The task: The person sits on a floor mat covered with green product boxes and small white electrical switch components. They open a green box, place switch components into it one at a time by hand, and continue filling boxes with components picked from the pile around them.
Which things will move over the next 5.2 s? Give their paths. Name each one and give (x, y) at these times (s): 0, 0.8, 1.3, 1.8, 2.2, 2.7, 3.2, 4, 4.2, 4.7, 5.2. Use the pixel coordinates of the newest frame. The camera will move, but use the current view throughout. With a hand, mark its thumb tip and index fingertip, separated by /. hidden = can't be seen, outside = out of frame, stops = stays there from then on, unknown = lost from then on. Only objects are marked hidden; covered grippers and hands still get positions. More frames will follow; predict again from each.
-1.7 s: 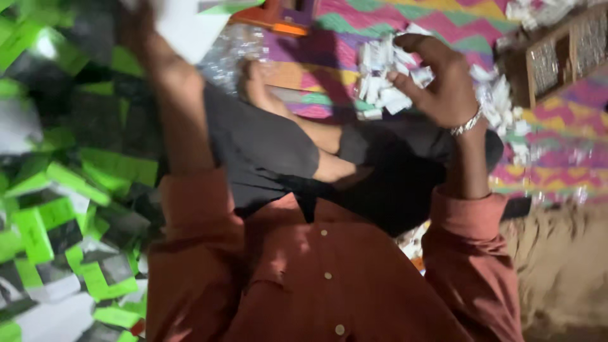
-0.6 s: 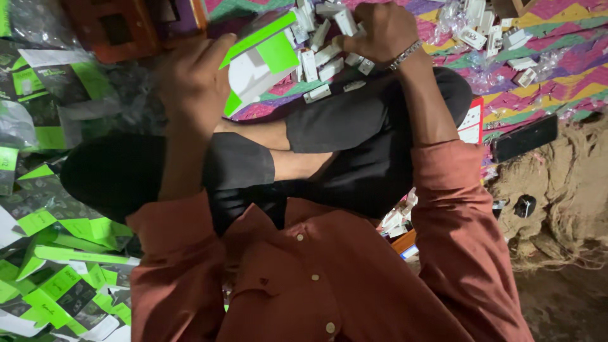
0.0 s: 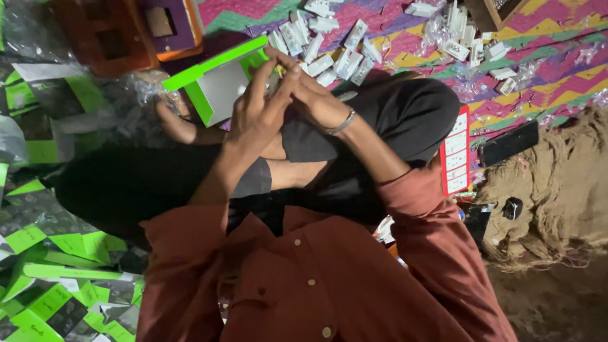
small white electrical switch: hidden (277, 128) (271, 84) (282, 80) (289, 84) (265, 68) (294, 79) (297, 76) (292, 74) (268, 70) (265, 81)
left hand: (287, 92)/(297, 65) (295, 113)/(292, 101) (278, 92)/(264, 61) (292, 95)/(278, 60) (301, 99)/(287, 62) (285, 87)/(270, 53) (297, 92)/(284, 56) (293, 102)/(284, 66) (291, 95)/(281, 64) (278, 84)/(265, 53) (266, 89)/(259, 59)

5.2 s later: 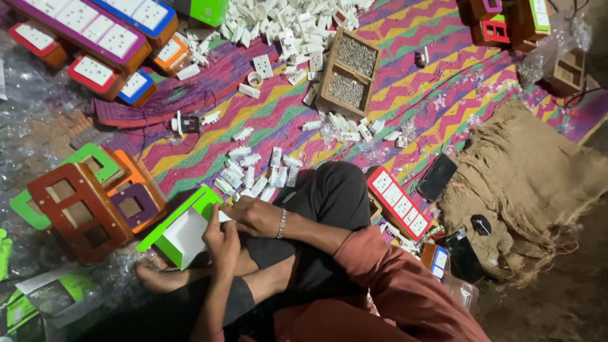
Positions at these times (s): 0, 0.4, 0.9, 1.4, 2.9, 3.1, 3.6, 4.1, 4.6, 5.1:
small white electrical switch: (224, 217) (232, 207) (232, 207) (242, 196) (264, 173) (263, 178) (251, 178) (248, 183) (236, 211) (235, 210)
left hand: (228, 222)/(217, 202) (232, 209)/(221, 193) (227, 205)/(227, 198) (237, 203)/(237, 197) unknown
right hand: (234, 227)/(219, 206) (243, 216)/(234, 200) (243, 214)/(230, 194) (244, 207)/(237, 189) (265, 168)/(262, 168) (263, 175)/(256, 170) (261, 177)/(255, 176) (254, 187)/(250, 178) (239, 217)/(236, 210) (240, 213)/(242, 208)

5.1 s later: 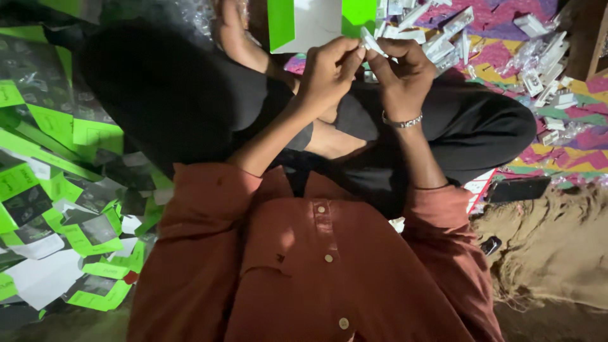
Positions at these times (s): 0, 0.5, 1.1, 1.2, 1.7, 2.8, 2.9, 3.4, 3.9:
open green and white cardboard box: (321, 19) (321, 19) (321, 19) (321, 19) (321, 19) (321, 19) (321, 19) (321, 19) (308, 20)
small white electrical switch: (371, 43) (376, 47) (391, 53) (386, 53) (371, 51) (362, 56) (361, 55) (333, 46) hidden
left hand: (363, 50)/(363, 48) (363, 60)/(363, 55) (371, 70)/(364, 74) (369, 70)/(363, 72) (374, 74)/(371, 28) (366, 68)/(361, 44) (366, 68)/(363, 38) (343, 57)/(336, 38) (327, 38)/(313, 7)
right hand: (373, 54)/(381, 50) (375, 54)/(373, 37) (408, 40)/(396, 43) (407, 41)/(394, 43) (377, 58)/(374, 45) (382, 54)/(384, 50) (375, 58)/(382, 49) (404, 46)/(408, 45) (413, 42)/(408, 40)

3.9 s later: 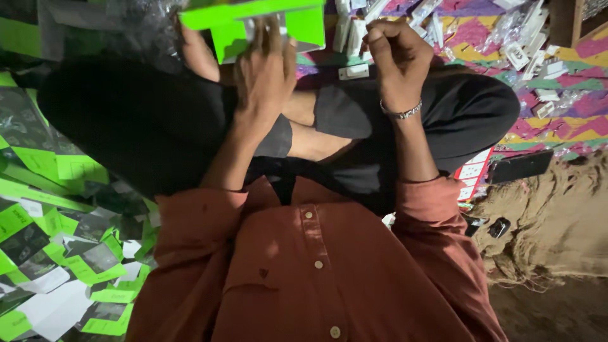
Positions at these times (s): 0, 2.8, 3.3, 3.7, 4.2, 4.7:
open green and white cardboard box: (258, 28) (284, 47) (294, 33) stops
left hand: (291, 41)/(271, 12) (293, 63)/(267, 27) (306, 71)/(304, 55) (311, 69)/(308, 53) (323, 80)/(324, 47) (319, 91)/(319, 52)
right hand: (377, 33)/(373, 32) (419, 13)/outside unknown

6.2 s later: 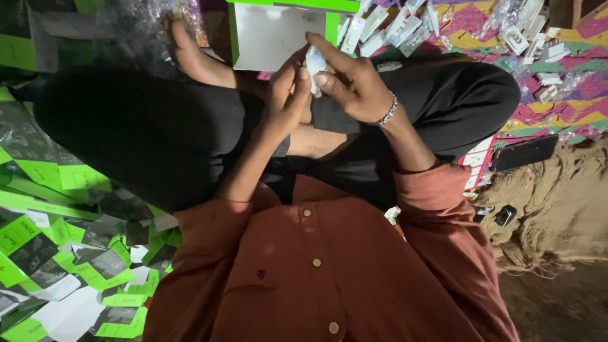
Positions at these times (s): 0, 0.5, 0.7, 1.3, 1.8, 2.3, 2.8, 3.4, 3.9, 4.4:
small white electrical switch: (314, 66) (313, 61) (311, 61) (313, 62) (315, 63) (308, 63) (309, 58) (282, 52) outside hidden
left hand: (303, 70)/(315, 52) (312, 72)/(308, 54) (307, 74)/(304, 52) (307, 71)/(312, 34) (314, 64)/(316, 33) (307, 62)/(310, 37) (308, 68)/(306, 44) (283, 67)/(273, 43) (308, 73)/(308, 54) (311, 75)/(312, 60)
right hand: (315, 79)/(310, 35) (321, 76)/(314, 40) (316, 76)/(316, 45) (313, 63)/(311, 57) (325, 63)/(315, 45) (330, 60)/(319, 49) (317, 67)/(314, 64) (307, 85)/(312, 42) (421, 26)/(428, 23) (372, 45)/(372, 11)

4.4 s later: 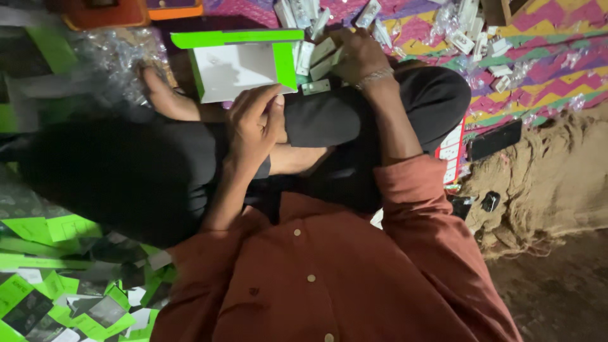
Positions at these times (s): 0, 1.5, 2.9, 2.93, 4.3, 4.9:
left hand: (279, 98)/(278, 85) (286, 97)/(280, 76) (290, 102)/(278, 84) (291, 102)/(278, 84) (275, 95)/(264, 85) (282, 99)/(280, 96)
right hand: (334, 63)/(329, 33) (289, 93)/(282, 80) (295, 107)/(292, 85) (294, 107)/(292, 84) (284, 86)/(279, 71) (290, 82)/(288, 73)

